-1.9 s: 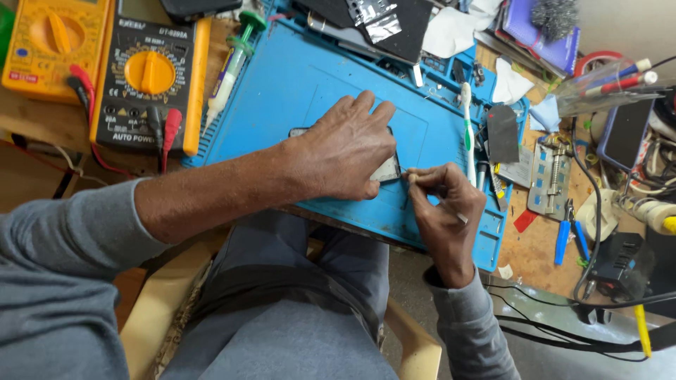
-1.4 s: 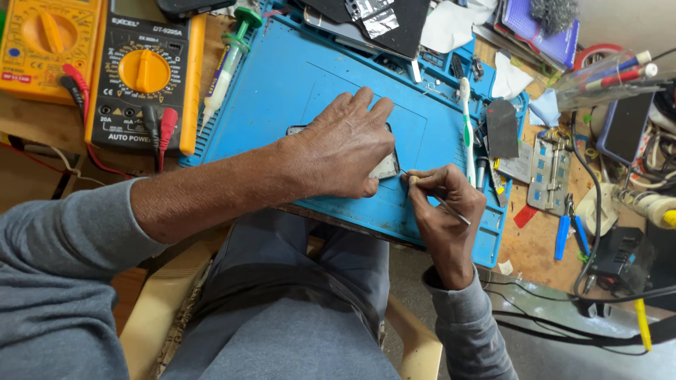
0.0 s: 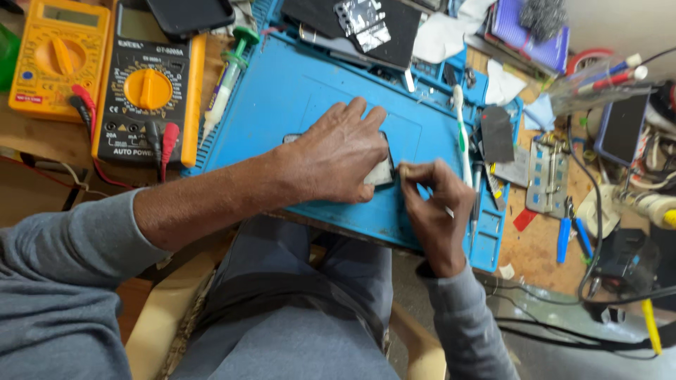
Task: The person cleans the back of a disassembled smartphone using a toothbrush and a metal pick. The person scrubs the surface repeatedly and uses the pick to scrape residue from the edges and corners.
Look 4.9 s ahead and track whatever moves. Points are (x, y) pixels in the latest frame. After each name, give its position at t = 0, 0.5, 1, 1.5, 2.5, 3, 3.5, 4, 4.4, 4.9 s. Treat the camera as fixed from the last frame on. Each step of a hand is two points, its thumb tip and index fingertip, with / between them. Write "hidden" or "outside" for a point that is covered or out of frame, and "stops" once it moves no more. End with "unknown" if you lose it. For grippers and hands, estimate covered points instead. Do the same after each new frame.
thin metal pick: (428, 194) (424, 202) (422, 195) (421, 190) (422, 172) (418, 182) (421, 193) (433, 187) (432, 182) (427, 159)
right hand: (402, 171)/(411, 177) (399, 169)/(409, 173) (399, 166)/(409, 172) (399, 167)/(408, 170) (398, 156)/(405, 160) (399, 158)/(408, 162) (401, 162)/(409, 166) (414, 178)/(421, 179) (407, 167)/(415, 171) (406, 164)/(413, 165)

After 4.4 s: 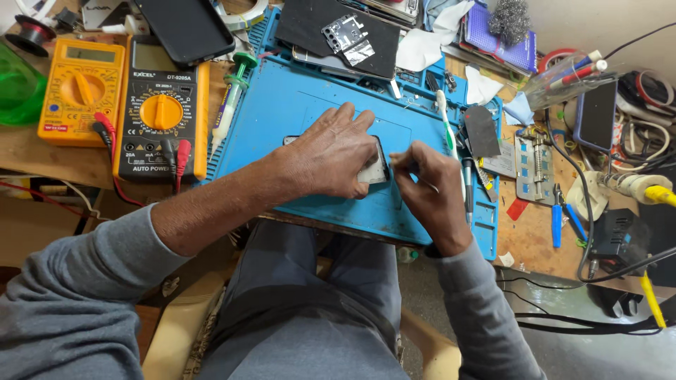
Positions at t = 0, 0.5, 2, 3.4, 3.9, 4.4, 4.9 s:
thin metal pick: (418, 177) (412, 158) (405, 140) (431, 181) (425, 183) (423, 176) (427, 176)
left hand: (356, 190)/(358, 164) (355, 189)/(357, 165) (354, 191)/(353, 167) (347, 186)/(343, 165) (348, 185)/(347, 163) (358, 182)/(353, 169) (351, 184)/(350, 169)
right hand: (394, 166)/(401, 168) (393, 164)/(400, 164) (386, 148)/(393, 150) (405, 174)/(412, 176) (400, 177)/(405, 179) stops

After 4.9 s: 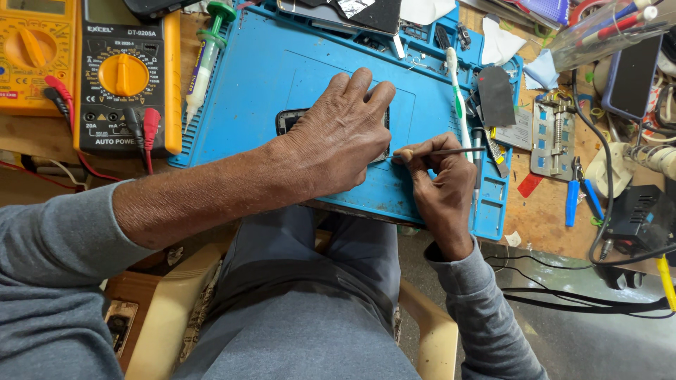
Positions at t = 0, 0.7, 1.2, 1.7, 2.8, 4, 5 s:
disassembled smartphone: (334, 135) (331, 131) (330, 130) (333, 129) (335, 122) (342, 132) (293, 166)
thin metal pick: (437, 153) (430, 157) (430, 153) (432, 148) (423, 148) (440, 137) (440, 137)
green and white toothbrush: (459, 108) (459, 108) (459, 108) (459, 108) (459, 108) (483, 103) (326, 105)
left hand: (352, 160)/(352, 144) (351, 164)/(355, 136) (350, 163)/(356, 138) (353, 166)/(361, 140) (355, 166)/(360, 131) (362, 164)/(379, 133) unknown
right hand: (405, 152)/(413, 154) (409, 152)/(412, 153) (408, 152)/(410, 153) (407, 141)/(408, 145) (403, 155)/(400, 152) (473, 127)/(489, 114) (327, 139)/(322, 66)

